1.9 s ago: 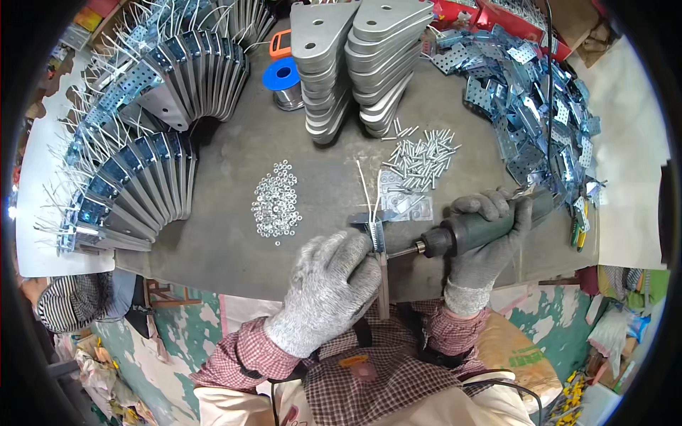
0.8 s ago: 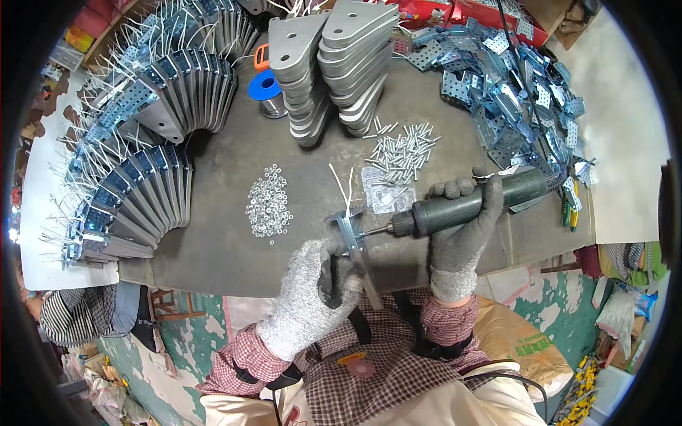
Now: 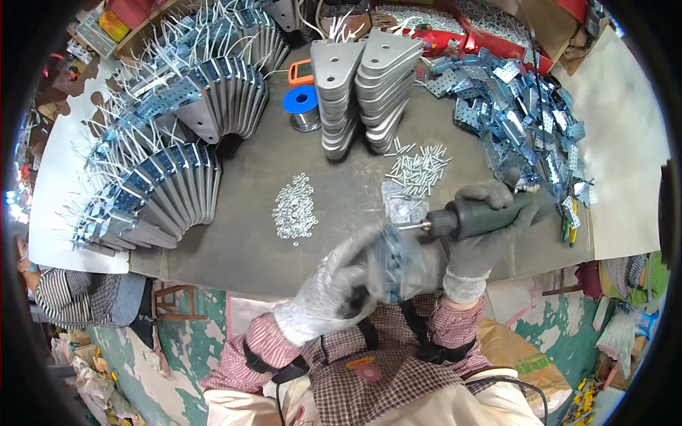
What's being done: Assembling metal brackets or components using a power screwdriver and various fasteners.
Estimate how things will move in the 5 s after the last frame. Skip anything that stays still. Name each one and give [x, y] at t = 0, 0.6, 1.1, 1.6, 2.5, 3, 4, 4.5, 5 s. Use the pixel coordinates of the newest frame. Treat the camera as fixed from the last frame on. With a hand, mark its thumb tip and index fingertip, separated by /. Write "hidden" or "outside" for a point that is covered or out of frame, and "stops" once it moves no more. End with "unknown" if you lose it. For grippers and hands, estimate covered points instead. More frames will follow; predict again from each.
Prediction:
dark green electric screwdriver: [485, 214] [466, 211] [465, 215] [468, 219] [465, 205] [500, 192] [518, 207] stops
grey triangular plate assembly with blue brackets: [396, 264] [369, 239] [371, 236] [373, 234] [371, 246] [382, 267] [228, 188] stops
grey triangular plate with white wires: [390, 50] [390, 50] [390, 50] [390, 50] [390, 50] [390, 50] [389, 198] [385, 256] [389, 253]
blue perforated metal bracket: hidden hidden hidden hidden hidden hidden [471, 226] [483, 222] [421, 253]
left hand: [382, 296]/[383, 266] [317, 232]/[317, 222] [361, 260]/[355, 242] [365, 266]/[366, 246] [350, 262]/[369, 241] [358, 272]/[378, 248] [411, 41]/[370, 19] [395, 287]/[408, 221] [403, 285]/[412, 218]
right hand: [527, 203]/[506, 178] [504, 193]/[482, 174] [500, 193]/[481, 178] [504, 198]/[485, 193] [497, 197]/[474, 182] [524, 217]/[527, 193] [473, 254]/[477, 235] [497, 213]/[502, 201] [435, 219]/[437, 197]

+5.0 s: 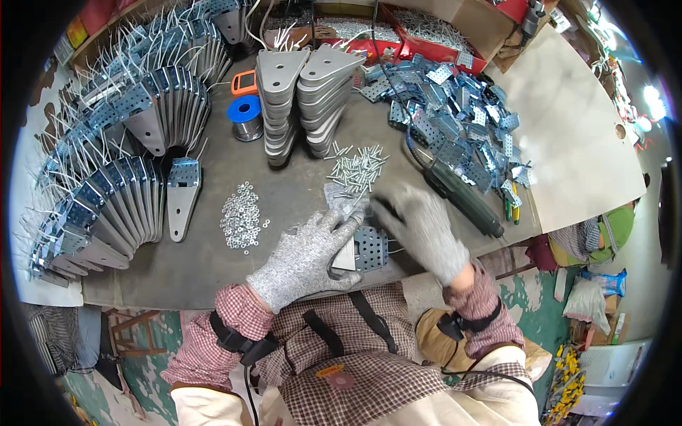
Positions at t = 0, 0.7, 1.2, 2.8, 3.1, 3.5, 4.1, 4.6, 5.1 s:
grey triangular plate with white wires: [340, 251] [342, 251] [344, 249] [347, 243] [358, 265] [403, 235] [382, 234] [338, 272] [326, 264]
blue perforated metal bracket: [371, 247] [371, 247] [371, 247] [367, 225] [372, 238] [411, 215] [382, 210] hidden hidden
blue perforated metal bracket: hidden hidden hidden hidden hidden hidden [317, 251] [317, 243] [310, 236]
left hand: [358, 281]/[358, 215] [358, 278]/[355, 216] [359, 275]/[353, 212] [360, 266]/[357, 204] [375, 279]/[362, 226] [421, 135]/[429, 125] [303, 251]/[296, 236] [303, 251]/[291, 231] [334, 296]/[312, 248]
right hand: [380, 214]/[380, 193] [380, 199]/[387, 182] [390, 204]/[382, 185] [373, 263]/[362, 247] [375, 283]/[386, 239] [396, 248]/[415, 221] [377, 253]/[383, 213] [343, 278]/[329, 227] [352, 276]/[354, 223]

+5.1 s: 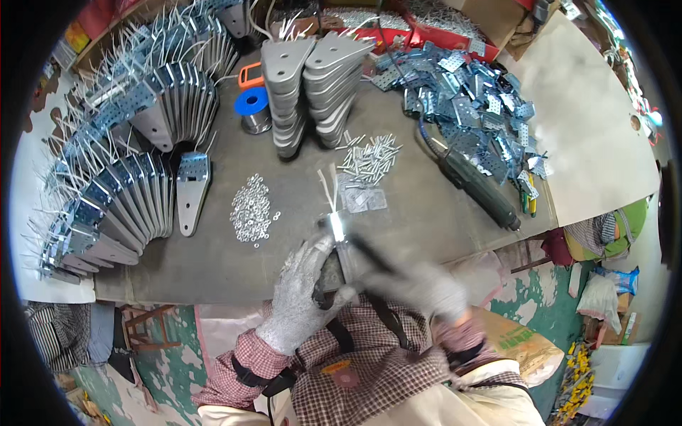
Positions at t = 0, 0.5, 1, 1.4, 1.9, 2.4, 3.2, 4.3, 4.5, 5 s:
dark green electric screwdriver: [477, 187] [531, 166] [447, 210] [444, 211] [442, 208] [443, 211] [442, 210] [444, 205] [440, 205] [429, 199]
grey triangular plate with white wires: [344, 256] [356, 253] [352, 257] [352, 257] [352, 258] [355, 254] [357, 257] [346, 257] [344, 259] [327, 232]
blue perforated metal bracket: hidden hidden [349, 223] [349, 223] [349, 224] [351, 221] [352, 224] [342, 227] [338, 228] [351, 258]
blue perforated metal bracket: [328, 227] [339, 224] [335, 227] [335, 228] [335, 228] [337, 223] [336, 228] [327, 233] [325, 235] [335, 265]
left hand: [352, 289]/[330, 239] [369, 289]/[340, 241] [364, 298]/[337, 242] [367, 295]/[340, 239] [282, 223]/[279, 209] [352, 263]/[338, 247] [352, 271]/[344, 257] [344, 272]/[325, 245] [341, 272]/[326, 248] [301, 253]/[309, 232]
right hand: [370, 268]/[373, 214] [527, 186]/[518, 160] [487, 190]/[474, 174] [484, 191]/[469, 172] [481, 186]/[464, 164] [482, 185]/[465, 170] [477, 182]/[462, 177] [466, 181]/[450, 172] [463, 182]/[445, 173] [463, 176]/[444, 163]

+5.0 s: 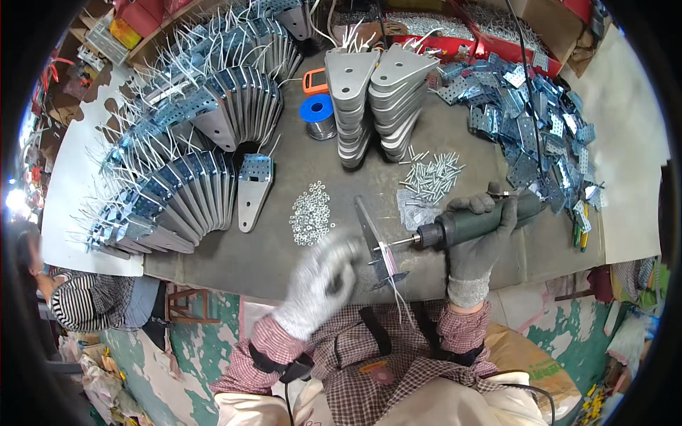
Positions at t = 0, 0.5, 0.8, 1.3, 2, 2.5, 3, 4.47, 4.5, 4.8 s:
dark green electric screwdriver: [480, 222] [475, 221] [472, 225] [468, 222] [522, 190] [528, 213] stops
grey triangular plate with white wires: [377, 245] [377, 241] [377, 243] [373, 244] [375, 257] [296, 183] [248, 189] stops
blue perforated metal bracket: [380, 278] [381, 278] [384, 275] [388, 270] [394, 263] [311, 159] [247, 166] stops
left hand: [349, 264]/[358, 246] [358, 255]/[353, 246] [372, 266]/[369, 256] [364, 263]/[365, 251] [358, 265]/[376, 246] [312, 214]/[291, 188] [268, 212]/[241, 199] [416, 294]/[416, 229] [416, 293]/[417, 229] [420, 288]/[411, 225]
right hand: [515, 202]/[497, 186] [510, 199]/[493, 184] [507, 201]/[492, 194] [500, 198]/[482, 199] [520, 202]/[510, 172] [551, 206]/[553, 186] [542, 179]/[543, 157] [442, 221]/[437, 207] [441, 217]/[435, 204] [446, 214]/[442, 201]

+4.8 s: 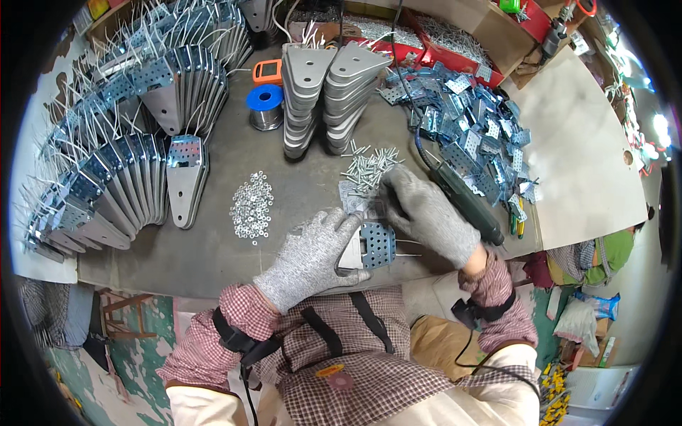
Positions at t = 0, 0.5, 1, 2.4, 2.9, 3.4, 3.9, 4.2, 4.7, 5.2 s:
dark green electric screwdriver: [466, 201] [466, 201] [466, 201] [466, 201] [466, 201] [466, 201] [466, 201] [466, 201] [460, 194] [432, 217]
grey triangular plate with white wires: [347, 249] [349, 251] [352, 247] [439, 246] [424, 241] [367, 249] [345, 261] [356, 251] [343, 251] [339, 258]
blue perforated metal bracket: [377, 244] [378, 243] [379, 242] [449, 228] [433, 220] [369, 205] hidden hidden hidden hidden
blue perforated metal bracket: hidden hidden hidden hidden [372, 221] [341, 242] [326, 232] [339, 220] [328, 223] [323, 227]
left hand: [367, 277]/[354, 215] [364, 275]/[346, 219] [368, 276]/[353, 214] [434, 217]/[431, 213] [336, 220]/[359, 221] [330, 235]/[324, 219] [320, 239]/[314, 213] [334, 260]/[341, 226] [350, 285]/[328, 237] [344, 293]/[326, 237]
right hand: [389, 203]/[385, 191] [369, 240]/[352, 215] [378, 186]/[373, 174] [415, 253]/[424, 228] [417, 257]/[420, 238] [372, 252]/[372, 213] [352, 268]/[344, 229] [345, 271]/[355, 224] [467, 209]/[478, 183] [474, 201]/[460, 183]

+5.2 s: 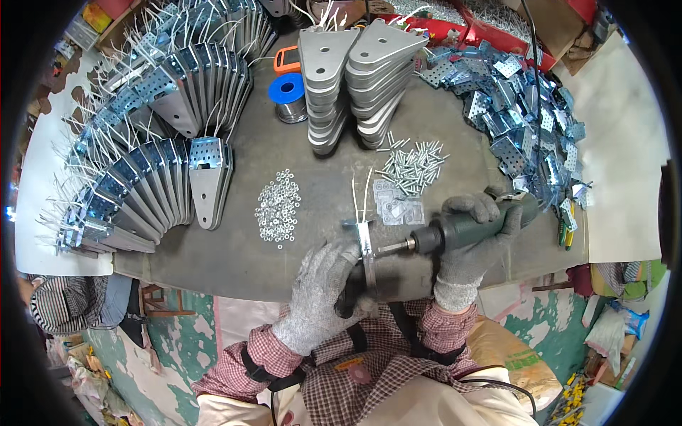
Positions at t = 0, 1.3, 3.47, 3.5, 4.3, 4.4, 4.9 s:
grey triangular plate with white wires: [369, 263] [367, 266] [371, 269] [369, 268] [362, 268] [360, 267] [362, 243]
blue perforated metal bracket: hidden [366, 231] [369, 228] [368, 227] [355, 235] [354, 235] [381, 282]
blue perforated metal bracket: [354, 229] [351, 232] [357, 234] [356, 233] [341, 241] [340, 240] [361, 279]
left hand: [371, 300]/[355, 240] [292, 223]/[295, 208] [362, 277]/[358, 265] [361, 277]/[357, 263] [354, 279]/[342, 245] [352, 283]/[333, 246] [345, 283]/[354, 273]
right hand: [522, 210]/[508, 188] [508, 206]/[492, 179] [514, 205]/[498, 200] [511, 203]/[494, 196] [499, 198]/[481, 181] [497, 196]/[479, 180] [529, 196]/[508, 169]

